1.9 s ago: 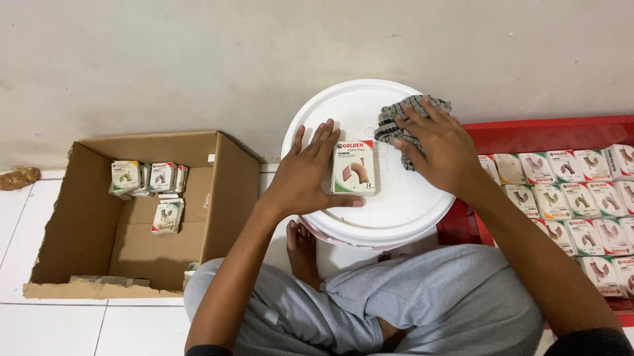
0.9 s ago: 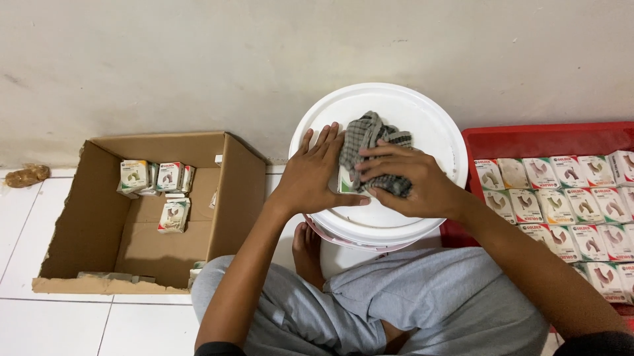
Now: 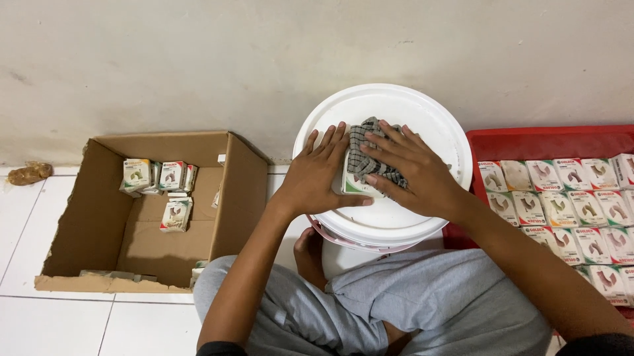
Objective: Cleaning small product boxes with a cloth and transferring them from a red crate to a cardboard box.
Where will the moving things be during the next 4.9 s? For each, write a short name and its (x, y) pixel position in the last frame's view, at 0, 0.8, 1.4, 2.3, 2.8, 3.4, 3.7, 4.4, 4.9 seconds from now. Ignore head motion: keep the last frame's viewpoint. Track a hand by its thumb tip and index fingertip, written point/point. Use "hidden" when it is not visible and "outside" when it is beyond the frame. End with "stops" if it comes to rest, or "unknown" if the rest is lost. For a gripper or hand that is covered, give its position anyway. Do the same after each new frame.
grey checked cloth: (377, 153) (379, 167) (383, 157) (377, 178) (379, 168) (380, 166) (379, 172) (379, 167) (377, 183)
left hand: (369, 204)/(348, 136) (363, 202)/(349, 131) (368, 204)/(349, 132) (347, 198)/(343, 133) (359, 205)/(345, 134) (365, 206)/(344, 128) (356, 206)/(345, 127) (364, 208)/(347, 131) (339, 203)/(344, 131)
right hand: (369, 180)/(360, 151) (370, 197)/(357, 177) (364, 205)/(357, 153) (370, 220)/(352, 188) (363, 225)/(352, 169) (364, 227)/(352, 164) (364, 225)/(353, 173) (364, 218)/(356, 162) (369, 239)/(351, 190)

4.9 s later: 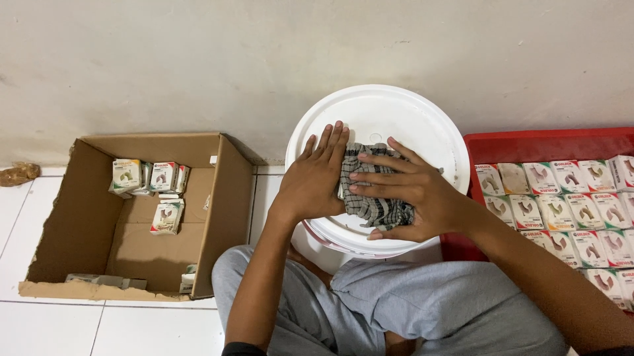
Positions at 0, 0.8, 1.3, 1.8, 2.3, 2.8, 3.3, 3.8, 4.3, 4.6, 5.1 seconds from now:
grey checked cloth: (376, 184) (379, 169) (378, 186) (380, 176) (384, 161) (381, 165) (380, 180) (379, 182) (382, 167) (380, 181) (379, 181)
left hand: (337, 205)/(342, 131) (356, 209)/(344, 131) (343, 205)/(342, 131) (356, 209)/(343, 131) (373, 213)/(344, 132) (367, 212)/(345, 130) (346, 204)/(343, 130) (347, 204)/(342, 132) (368, 212)/(344, 133) (344, 205)/(343, 131) (343, 201)/(342, 127)
right hand: (368, 241)/(350, 192) (364, 227)/(356, 169) (369, 244)/(351, 193) (365, 232)/(353, 179) (377, 177)/(363, 160) (373, 185)/(363, 173) (369, 221)/(354, 194) (380, 209)/(352, 189) (376, 193)/(357, 167) (379, 208)/(355, 186) (379, 218)/(355, 191)

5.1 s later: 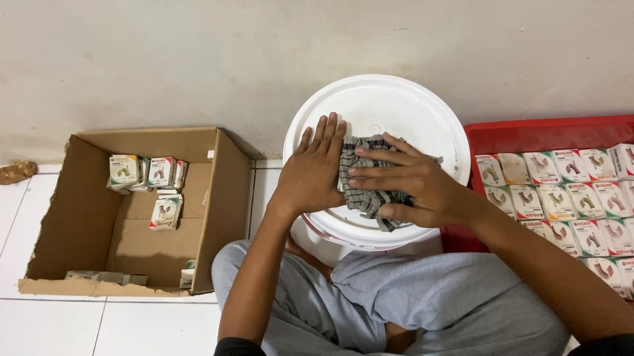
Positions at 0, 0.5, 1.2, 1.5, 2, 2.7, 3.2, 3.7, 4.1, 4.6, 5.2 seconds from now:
grey checked cloth: (377, 176) (378, 163) (376, 170) (378, 161) (378, 177) (378, 180) (379, 173) (380, 162) (379, 168) (378, 180) (377, 178)
left hand: (342, 196)/(340, 122) (367, 205)/(341, 126) (356, 203)/(341, 126) (367, 205)/(343, 126) (340, 198)/(341, 124) (340, 198)/(339, 126) (354, 205)/(340, 127) (369, 206)/(342, 128) (355, 203)/(343, 127) (338, 197)/(342, 127) (350, 204)/(340, 129)
right hand: (377, 213)/(353, 186) (369, 199)/(355, 165) (374, 212)/(353, 177) (369, 198)/(356, 161) (369, 225)/(353, 185) (371, 243)/(351, 186) (367, 236)/(350, 178) (363, 212)/(355, 157) (364, 227)/(353, 170) (371, 241)/(351, 187) (364, 242)/(349, 184)

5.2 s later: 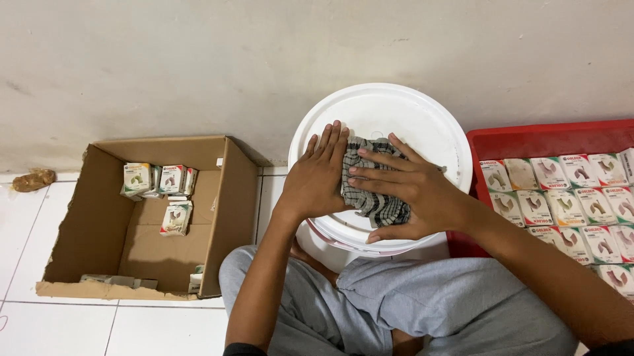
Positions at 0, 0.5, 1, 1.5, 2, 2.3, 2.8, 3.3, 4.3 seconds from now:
grey checked cloth: (378, 179) (382, 165) (382, 160) (382, 169) (379, 177) (382, 160) (382, 168) (381, 179) (384, 163)
left hand: (353, 206)/(343, 131) (369, 207)/(346, 133) (369, 207)/(345, 132) (362, 205)/(345, 130) (345, 200)/(344, 130) (366, 205)/(346, 131) (360, 204)/(346, 130) (350, 202)/(346, 128) (367, 205)/(347, 128)
right hand: (366, 243)/(351, 186) (363, 218)/(356, 162) (365, 207)/(359, 156) (372, 196)/(357, 172) (369, 232)/(353, 186) (367, 204)/(362, 158) (367, 220)/(359, 172) (371, 229)/(358, 189) (368, 207)/(361, 165)

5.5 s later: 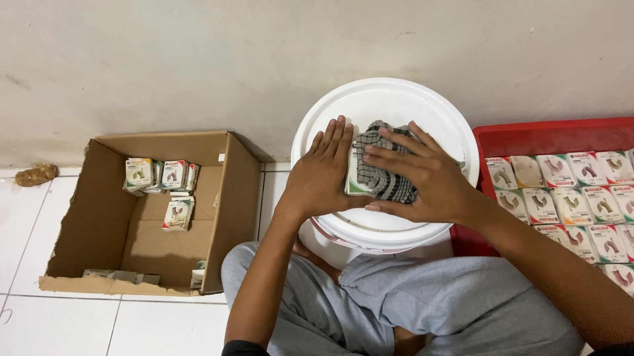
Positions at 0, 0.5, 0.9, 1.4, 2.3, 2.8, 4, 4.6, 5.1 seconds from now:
grey checked cloth: (387, 161) (386, 161) (385, 177) (385, 169) (385, 167) (384, 181) (384, 175) (429, 146) (443, 132)
left hand: (369, 203)/(349, 128) (369, 204)/(349, 128) (353, 200)/(348, 127) (365, 203)/(350, 127) (365, 202)/(350, 126) (357, 201)/(348, 127) (352, 200)/(349, 127) (381, 210)/(348, 131) (375, 205)/(347, 129)
right hand: (370, 209)/(363, 162) (370, 209)/(364, 158) (374, 234)/(358, 188) (372, 225)/(361, 174) (370, 225)/(360, 169) (374, 238)/(358, 190) (376, 224)/(360, 186) (417, 165)/(415, 142) (372, 201)/(372, 134)

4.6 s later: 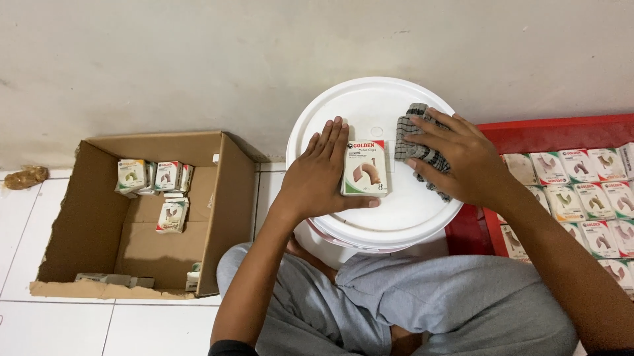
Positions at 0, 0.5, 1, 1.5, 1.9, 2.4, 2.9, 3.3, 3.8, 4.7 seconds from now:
grey checked cloth: (424, 143) (437, 130) (437, 130) (437, 130) (437, 130) (437, 130) (437, 130) (437, 130) (437, 130) (394, 153)
left hand: (377, 208)/(344, 130) (371, 203)/(342, 128) (367, 215)/(343, 120) (351, 209)/(337, 129) (347, 205)/(340, 135) (353, 200)/(348, 116) (361, 156)/(345, 143) (357, 170)/(340, 174) (354, 200)/(336, 142) (370, 202)/(355, 133)
right hand: (413, 164)/(410, 140) (368, 199)/(367, 133) (391, 200)/(387, 131) (391, 195)/(382, 128) (392, 194)/(381, 133) (391, 178)/(387, 129) (399, 163)/(396, 138) (397, 177)/(391, 177) (385, 199)/(386, 148) (379, 181)/(372, 143)

